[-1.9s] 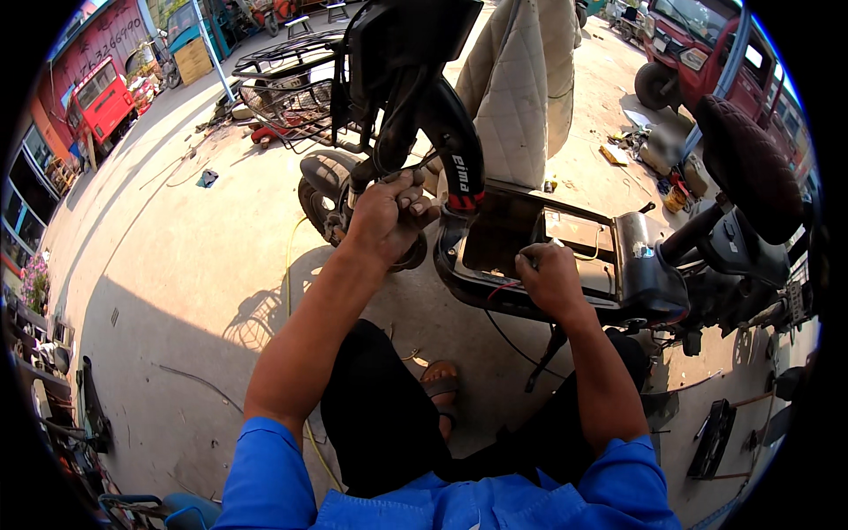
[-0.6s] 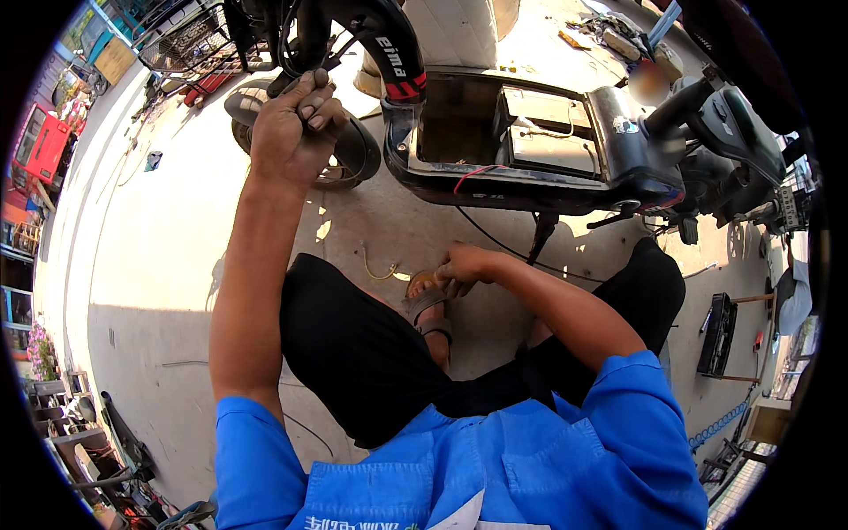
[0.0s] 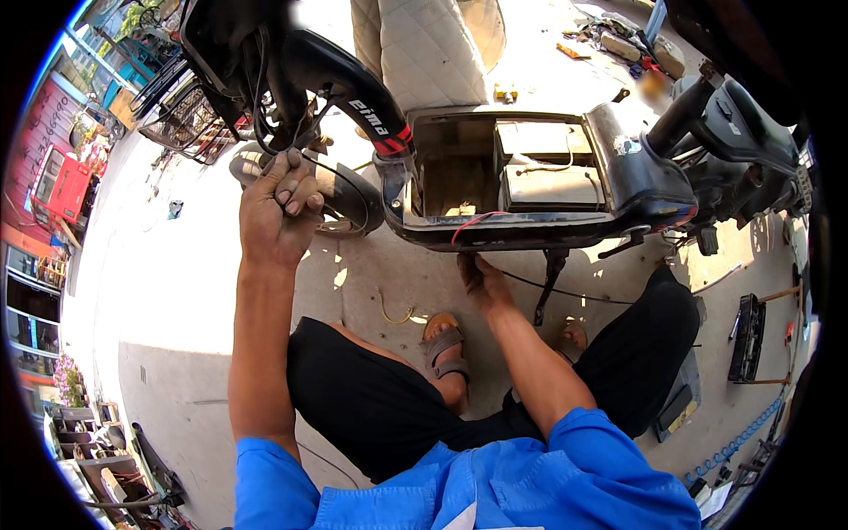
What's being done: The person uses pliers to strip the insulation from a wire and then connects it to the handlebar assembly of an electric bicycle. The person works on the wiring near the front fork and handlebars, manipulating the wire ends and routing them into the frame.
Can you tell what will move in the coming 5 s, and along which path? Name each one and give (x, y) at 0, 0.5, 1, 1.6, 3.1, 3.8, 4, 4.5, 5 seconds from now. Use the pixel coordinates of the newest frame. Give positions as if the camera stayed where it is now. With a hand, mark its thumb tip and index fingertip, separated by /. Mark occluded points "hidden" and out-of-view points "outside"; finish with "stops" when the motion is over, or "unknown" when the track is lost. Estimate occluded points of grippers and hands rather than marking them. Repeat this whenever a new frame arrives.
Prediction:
black brake cable with metal ends: (331, 171) (328, 167) (335, 168) (310, 151) (273, 132) (284, 121) (281, 116) (291, 100) (284, 108)
left hand: (280, 154)/(293, 157) (279, 153)/(297, 156) (273, 161)/(290, 166) (251, 164)/(267, 168) (207, 164)/(232, 157) (192, 149)/(205, 142) (230, 248)/(238, 247) (230, 329)/(226, 329) (267, 152)/(267, 137)

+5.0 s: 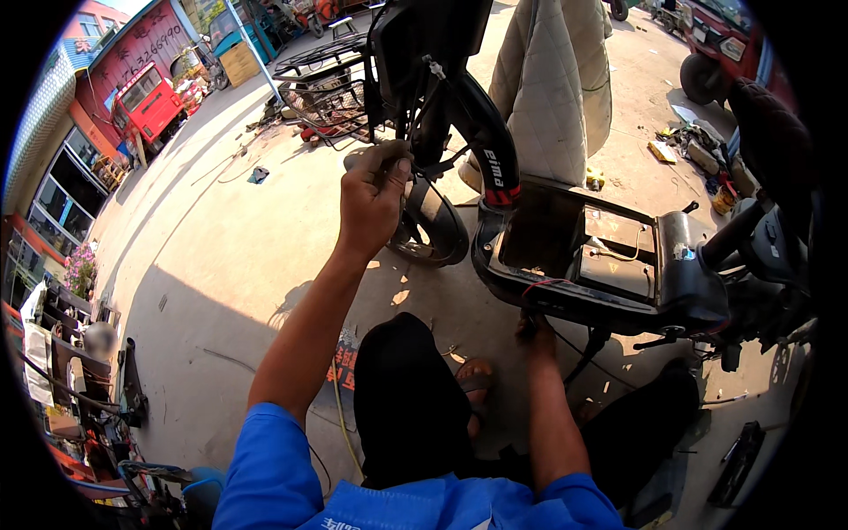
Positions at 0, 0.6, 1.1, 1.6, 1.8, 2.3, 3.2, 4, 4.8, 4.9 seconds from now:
black brake cable with metal ends: (413, 130) (419, 95) (354, 96) (284, 119) (306, 83) (315, 106) (326, 152) (327, 163) (289, 188) (295, 202)
left hand: (402, 163)/(404, 150) (435, 92)/(452, 102) (258, 61)/(287, 66) (85, 145)/(96, 141) (96, 136)/(109, 126) (162, 67)/(198, 77) (151, 138)/(164, 156) (147, 143)/(158, 163) (139, 174)/(157, 181) (160, 177)/(181, 180)
right hand: (537, 308)/(531, 303) (561, 327)/(552, 323) (560, 330)/(552, 325) (571, 332)/(565, 329) (571, 332)/(564, 330) (577, 326)/(570, 324) (571, 325)/(567, 323) (570, 319)/(575, 311) stops

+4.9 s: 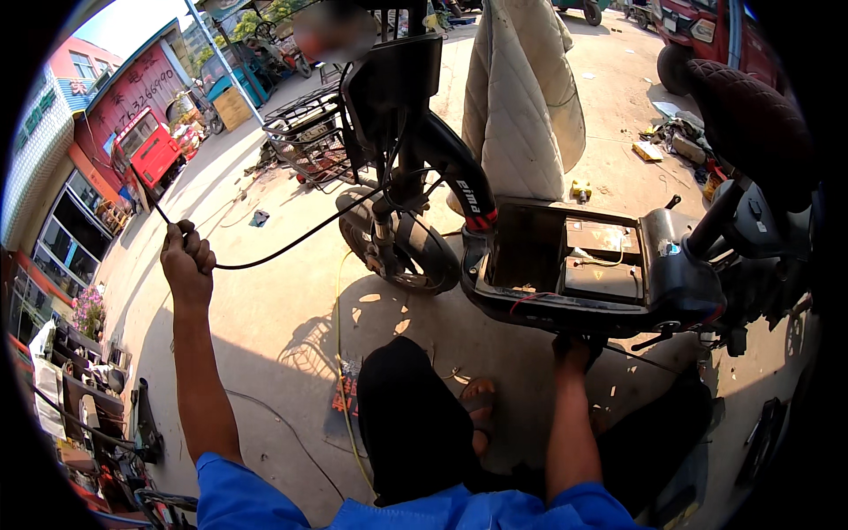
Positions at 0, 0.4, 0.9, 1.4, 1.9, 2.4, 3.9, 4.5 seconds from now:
black brake cable with metal ends: (294, 242) (324, 307) (394, 322) (397, 310) (421, 311) (405, 295) (425, 257) (440, 241)
left hand: (171, 223)/(190, 225) (263, 239)/(280, 251) (366, 233)/(373, 250) (381, 212)/(390, 230) (400, 206)/(409, 227) (385, 188)/(393, 194) (402, 196)/(405, 187) (410, 196)/(414, 180)
right hand: (573, 325)/(574, 321) (570, 323)/(570, 327) (573, 325)/(570, 327) (571, 326)/(566, 328) (573, 328)/(569, 328) (571, 329)/(568, 328) (510, 346)/(506, 359) (481, 150)/(476, 151)

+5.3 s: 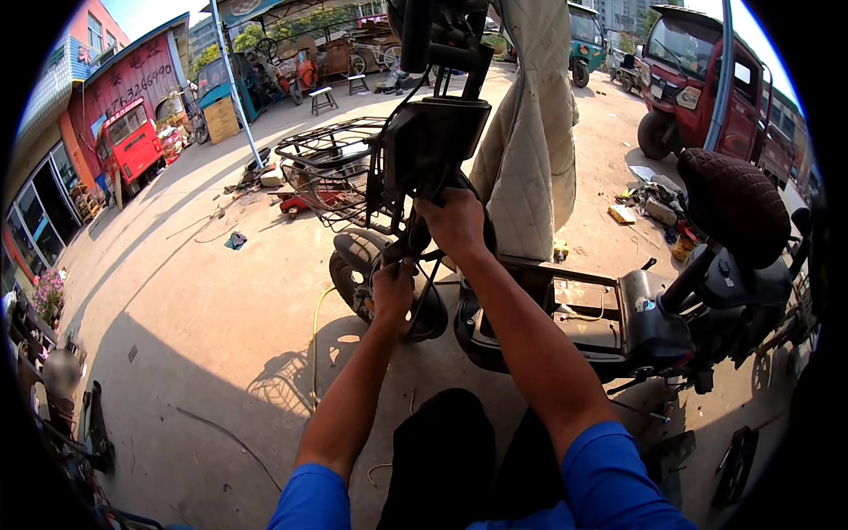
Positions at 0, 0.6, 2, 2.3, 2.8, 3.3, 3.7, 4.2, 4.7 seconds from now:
black brake cable with metal ends: (421, 302) (420, 326) (417, 346) (421, 350) (410, 333) (408, 327) (404, 325) (404, 315) (407, 321)
left hand: (409, 259)/(414, 271) (397, 269)/(401, 284) (387, 274)/(392, 289) (387, 278)/(393, 293) (396, 267)/(399, 280) (399, 272)/(401, 290) (397, 265)/(401, 283) (402, 245)/(407, 257) (406, 247)/(412, 255)
right hand: (420, 204)/(434, 209) (413, 222)/(427, 225) (424, 208)/(429, 222) (420, 210)/(426, 221) (419, 206)/(422, 212) (418, 212)/(425, 216) (419, 201)/(424, 211) stops

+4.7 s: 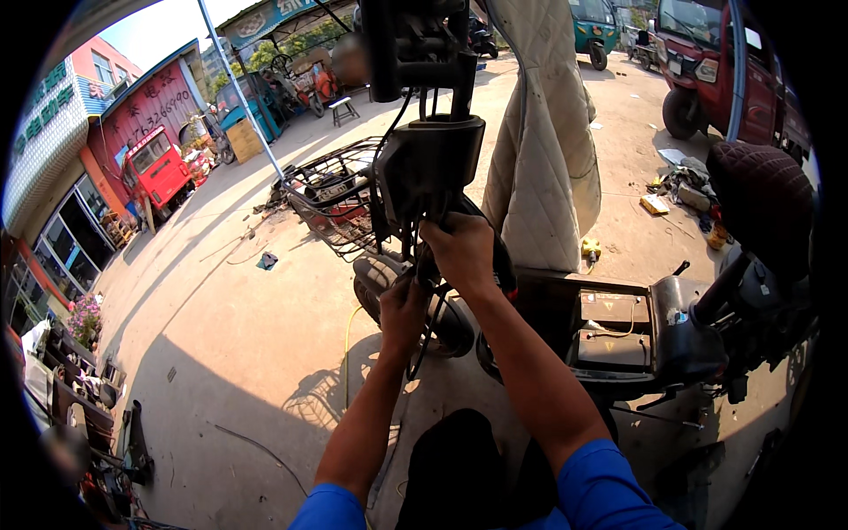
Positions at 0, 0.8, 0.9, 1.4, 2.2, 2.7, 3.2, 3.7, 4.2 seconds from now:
black brake cable with metal ends: (423, 351) (431, 361) (432, 361) (426, 356) (420, 347) (418, 344) (409, 340) (405, 332) (407, 330)
left hand: (418, 275)/(428, 281) (414, 281)/(422, 291) (412, 284)/(421, 296) (413, 281)/(423, 292) (414, 276)/(424, 277) (417, 274)/(428, 276) (430, 281)/(438, 289) (435, 259)/(448, 273) (429, 257)/(442, 266)

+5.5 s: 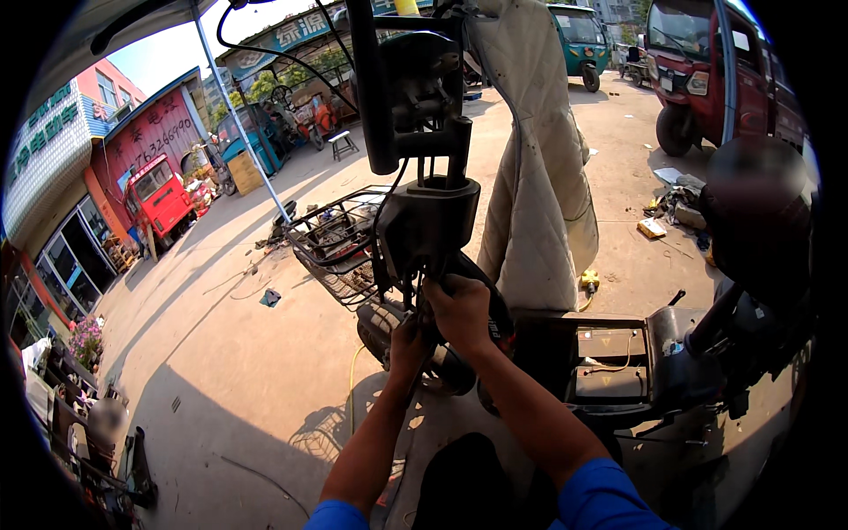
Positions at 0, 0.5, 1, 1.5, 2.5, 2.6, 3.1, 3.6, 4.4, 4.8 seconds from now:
black brake cable with metal ends: (419, 371) (418, 386) (417, 392) (422, 395) (417, 393) (417, 393) (417, 394) (418, 398) (412, 392) (408, 394)
left hand: (428, 317)/(435, 328) (425, 315)/(429, 327) (414, 318)/(421, 328) stops
right hand: (432, 281)/(432, 296) (428, 288)/(432, 303) (424, 289)/(429, 299) (423, 296)/(428, 301) (424, 301)/(427, 299) (425, 300)/(428, 299) (426, 300)/(427, 302) (421, 307)/(427, 303) (422, 303)/(425, 302) (424, 300)/(425, 299)

